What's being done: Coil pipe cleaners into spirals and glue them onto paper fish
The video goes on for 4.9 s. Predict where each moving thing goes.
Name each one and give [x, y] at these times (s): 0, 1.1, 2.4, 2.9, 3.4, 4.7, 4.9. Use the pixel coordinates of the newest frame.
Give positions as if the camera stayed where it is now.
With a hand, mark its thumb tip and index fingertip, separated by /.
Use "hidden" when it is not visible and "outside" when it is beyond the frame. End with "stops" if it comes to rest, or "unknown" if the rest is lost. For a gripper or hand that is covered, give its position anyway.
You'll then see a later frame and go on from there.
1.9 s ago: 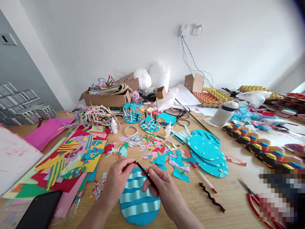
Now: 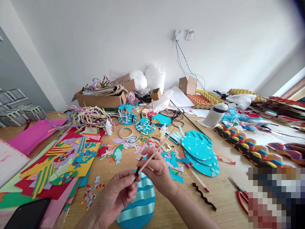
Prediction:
thin wooden stick: [155, 151] [165, 159] [161, 158] [153, 157] [164, 160] [158, 162] [160, 163]
dark brown pipe cleaner: [137, 172] [147, 180] [141, 177] [138, 168] [141, 178] [144, 179] [144, 181]
left hand: [136, 176]/[138, 179] [140, 175]/[139, 181] [140, 180]/[140, 183] [135, 172]/[136, 176] [139, 181]/[138, 184] [137, 185]/[141, 191] [139, 186]/[143, 192]
right hand: [139, 167]/[135, 168] [148, 177]/[142, 177] [144, 174]/[140, 177] [147, 169]/[142, 181] [151, 179]/[145, 180] [152, 173]/[157, 166] [149, 175]/[149, 173]

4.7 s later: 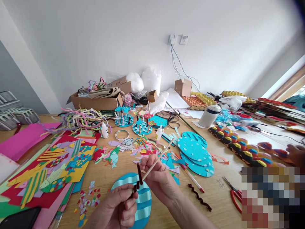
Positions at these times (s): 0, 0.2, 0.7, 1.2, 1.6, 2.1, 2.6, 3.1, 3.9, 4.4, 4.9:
thin wooden stick: [153, 165] [155, 165] [154, 163] [156, 162] [152, 162] [160, 162] [164, 172] [163, 163] [161, 167] [162, 181] [160, 177]
dark brown pipe cleaner: [139, 182] [139, 184] [138, 181] [137, 180] [136, 174] [139, 182] [141, 183] [139, 179] [140, 181] [140, 182] [137, 176]
left hand: [132, 189]/[136, 195] [134, 190]/[138, 196] [133, 189]/[137, 194] [134, 185]/[133, 192] [130, 180]/[132, 184] [135, 188]/[136, 192] [138, 186]/[142, 189] [136, 182]/[135, 185] [136, 184]/[136, 189] [133, 182]/[137, 190] [131, 174]/[133, 181]
right hand: [147, 176]/[152, 168] [144, 178]/[144, 176] [141, 177]/[137, 175] [142, 171]/[145, 176] [141, 176]/[146, 176] [149, 177]/[145, 179] [151, 177]/[151, 182] [150, 176]/[147, 182] [149, 177]/[145, 178] [146, 190]/[149, 183] [147, 184]/[144, 172]

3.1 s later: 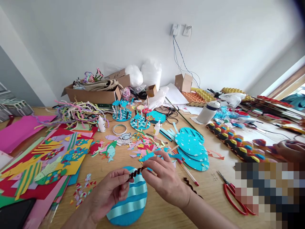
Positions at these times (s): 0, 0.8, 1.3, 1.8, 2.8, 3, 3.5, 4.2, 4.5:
thin wooden stick: [160, 158] [158, 162] [158, 176] [156, 171] [149, 177] [139, 177] [165, 181] [222, 199] [219, 202]
dark brown pipe cleaner: [135, 173] [136, 175] [136, 176] [133, 170] [124, 162] [118, 165] [102, 157] [137, 175] [140, 174]
left hand: [131, 175]/[131, 179] [132, 177]/[132, 182] [129, 175]/[132, 183] [127, 168]/[129, 175] [123, 162]/[127, 156] [133, 170]/[132, 170] [117, 161]/[114, 160] [146, 184]/[143, 184] [148, 183]/[146, 189]
right hand: [146, 170]/[143, 176] [146, 171]/[141, 172] [142, 184]/[145, 177] [143, 178]/[140, 166] [139, 172]/[139, 178] [134, 174]/[133, 182] [167, 181]/[166, 189] [220, 197]/[219, 203] [158, 189]/[157, 191]

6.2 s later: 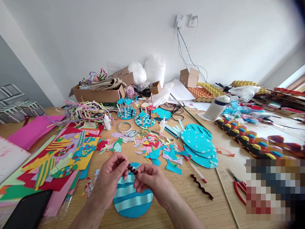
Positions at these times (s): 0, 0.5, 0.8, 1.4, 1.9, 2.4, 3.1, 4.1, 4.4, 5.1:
dark brown pipe cleaner: [132, 169] [134, 166] [128, 162] [131, 163] [129, 168] [129, 168] [134, 162] [134, 169] [138, 174] [198, 188]
left hand: [130, 161]/[128, 165] [138, 169]/[137, 163] [135, 166]/[135, 168] [138, 167]/[137, 170] [142, 172]/[139, 179] [143, 174]/[139, 180] [141, 169]/[141, 166] [128, 158]/[125, 162] [133, 161]/[129, 166] [150, 175]/[149, 171]
right hand: [136, 173]/[137, 178] [137, 173]/[140, 178] [136, 176]/[139, 179] [144, 177]/[137, 179] [139, 171]/[142, 179] [141, 173]/[142, 177] [145, 171]/[145, 172] [144, 177]/[146, 178] [149, 184]/[150, 183] [209, 200]/[207, 209]

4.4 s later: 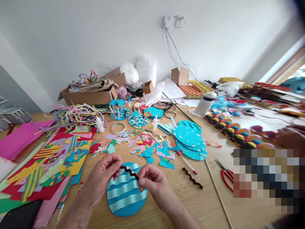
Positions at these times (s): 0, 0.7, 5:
dark brown pipe cleaner: [130, 172] [190, 180] hidden
left hand: [124, 160]/[121, 166] [142, 172]/[141, 168] [65, 94]/[65, 94]
right hand: [140, 181]/[142, 179] [198, 190]/[197, 199] unknown

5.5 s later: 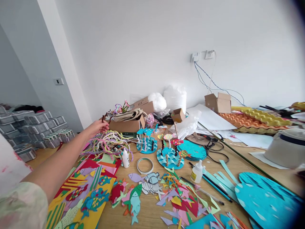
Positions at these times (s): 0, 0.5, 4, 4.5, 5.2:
dark brown pipe cleaner: [105, 121] [173, 226] hidden hidden hidden
dark brown pipe cleaner: hidden hidden [109, 114] [197, 217] outside
left hand: [109, 122]/[110, 124] [173, 214]/outside [113, 115]/[113, 114] [205, 223]/outside unknown

